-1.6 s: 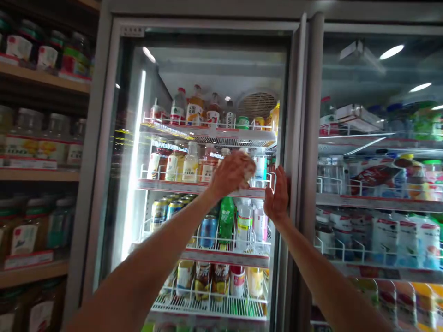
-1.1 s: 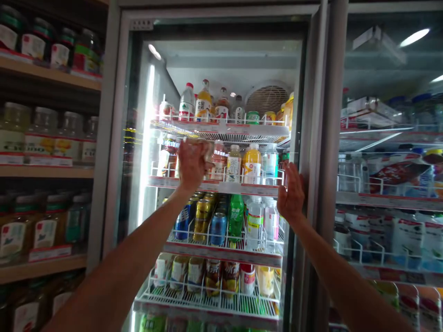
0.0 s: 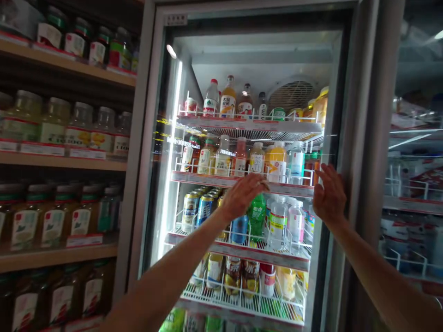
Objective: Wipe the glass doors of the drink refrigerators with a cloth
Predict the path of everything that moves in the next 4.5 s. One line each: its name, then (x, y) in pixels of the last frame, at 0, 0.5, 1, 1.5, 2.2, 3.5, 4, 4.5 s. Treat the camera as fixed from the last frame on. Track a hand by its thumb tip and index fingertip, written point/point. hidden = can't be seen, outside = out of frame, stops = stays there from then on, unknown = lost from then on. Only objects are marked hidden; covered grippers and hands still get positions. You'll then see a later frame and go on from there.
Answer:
crumpled whitish cloth: (260, 184) (211, 182) (178, 184) (184, 191) (220, 229) (206, 243) hidden hidden
left hand: (249, 191)/(262, 185) (209, 193)/(219, 183) (201, 198)/(206, 183) (195, 206)/(197, 192) (214, 238)/(225, 230) (201, 252)/(209, 243) unknown
right hand: (316, 186)/(314, 171) (316, 187)/(313, 173) (311, 191)/(312, 175) (299, 196)/(304, 179) (272, 217)/(270, 201) stops

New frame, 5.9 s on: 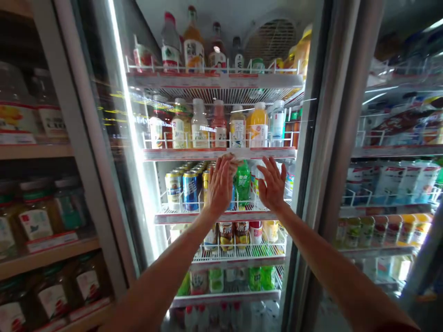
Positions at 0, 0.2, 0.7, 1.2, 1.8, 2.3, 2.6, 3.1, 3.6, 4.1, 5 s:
crumpled whitish cloth: (228, 163) (237, 160) (309, 145) (275, 123) (224, 164) (274, 173) (235, 191) (204, 203) (217, 205) (272, 202) (279, 175)
left hand: (229, 178)/(229, 160) (235, 188)/(227, 163) (204, 189)/(194, 172) (203, 189)/(195, 172) (202, 189)/(195, 171) (204, 198)/(198, 180) (203, 212)/(199, 193) (175, 227)/(166, 209) (169, 236)/(157, 218) (183, 242)/(177, 224) (169, 226)/(159, 209)
right hand: (257, 182)/(253, 167) (235, 183)/(234, 164) (285, 162)/(293, 142) (261, 148)/(266, 125) (240, 169)/(228, 157) (271, 194)/(271, 180) (246, 206)/(241, 192) (217, 220)/(208, 207) (223, 226)/(216, 213) (252, 218)/(253, 204) (252, 195)/(255, 179)

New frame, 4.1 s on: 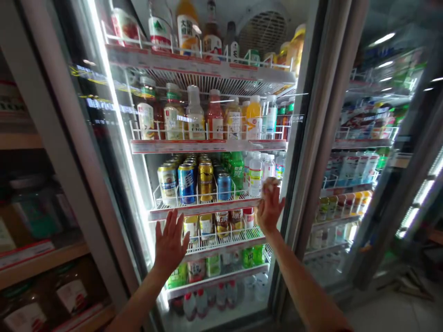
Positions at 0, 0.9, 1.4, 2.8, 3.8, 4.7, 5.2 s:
crumpled whitish cloth: (271, 187) (279, 163) (258, 157) (235, 149) (279, 98) (125, 93) (130, 122)
left hand: (189, 231)/(184, 215) (175, 218)/(165, 201) (169, 207)/(157, 188) (184, 175)/(173, 154) (169, 165)/(156, 142) (113, 178)/(85, 150) (92, 183)/(83, 154)
right hand: (253, 203)/(255, 190) (254, 182)/(258, 167) (247, 178)/(249, 162) (246, 163)/(236, 150) (260, 126)/(263, 104) (145, 128)/(124, 108) (150, 153)/(131, 139)

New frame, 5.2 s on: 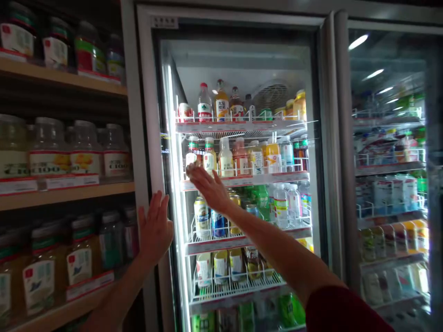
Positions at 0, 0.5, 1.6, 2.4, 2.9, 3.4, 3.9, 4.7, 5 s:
crumpled whitish cloth: (193, 171) (199, 162) (298, 138) (252, 195) (318, 137) (278, 132) (264, 146) (255, 130) (262, 133)
left hand: (167, 217)/(168, 196) (186, 218)/(172, 198) (231, 211)/(230, 218) (214, 207)/(213, 191) (212, 208)/(211, 192) (222, 197)/(222, 182) (281, 160)/(278, 148) (267, 139)/(263, 126) (269, 143)/(268, 131)
right hand: (204, 192)/(192, 182) (206, 183)/(196, 172) (291, 157)/(285, 144) (268, 194)/(256, 190) (300, 158)/(301, 140) (276, 150)/(277, 130) (292, 169)/(294, 150) (309, 162)/(317, 145) (310, 163)/(315, 146)

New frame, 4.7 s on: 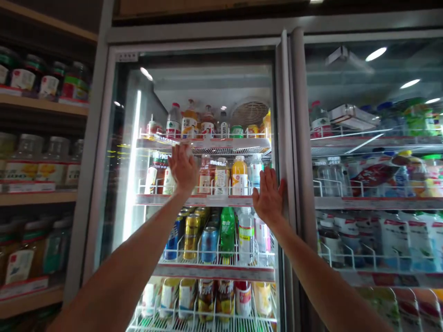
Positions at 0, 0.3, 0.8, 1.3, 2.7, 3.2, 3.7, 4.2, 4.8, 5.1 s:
crumpled whitish cloth: (184, 151) (192, 154) (181, 159) (129, 165) (154, 179) (180, 197) (182, 217) (185, 231) (110, 236) (176, 269)
left hand: (201, 160)/(196, 146) (201, 164)/(202, 152) (184, 167)/(189, 156) (156, 171)/(156, 155) (171, 192)/(168, 176) (179, 210)/(184, 196) (167, 227)/(174, 214) (174, 243)/(183, 233) (139, 251)/(136, 236) (166, 280)/(178, 270)
right hand: (255, 189)/(260, 170) (255, 189)/(260, 171) (256, 191)/(260, 173) (256, 192)/(259, 174) (257, 193)/(259, 175) (257, 193)/(258, 175) (257, 193)/(259, 175) (258, 193)/(259, 176) (254, 200)/(257, 182) (239, 232)/(238, 214)

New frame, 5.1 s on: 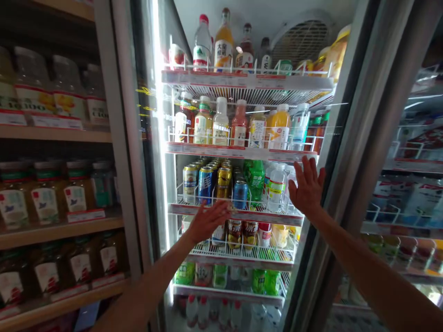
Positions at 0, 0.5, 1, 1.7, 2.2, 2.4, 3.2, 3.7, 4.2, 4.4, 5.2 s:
crumpled whitish cloth: (223, 207) (201, 194) (172, 171) (261, 151) (289, 107) (318, 171) (323, 107) (284, 120) (207, 86) (223, 112) (198, 149)
left hand: (215, 215)/(226, 209) (201, 208)/(209, 199) (194, 192)/(194, 178) (252, 163)/(267, 154) (287, 136)/(305, 120) (305, 175)/(325, 173) (312, 127)/(332, 115) (263, 118)/(276, 106) (217, 105)/(220, 86) (219, 124)/(227, 108) (200, 166)/(204, 152)
right hand: (288, 181)/(295, 162) (290, 180)/(295, 162) (292, 180)/(296, 163) (300, 180)/(309, 163) (319, 181)/(334, 161) (361, 190)/(379, 165) (347, 158)/(361, 134) (296, 142)/(302, 121) unknown

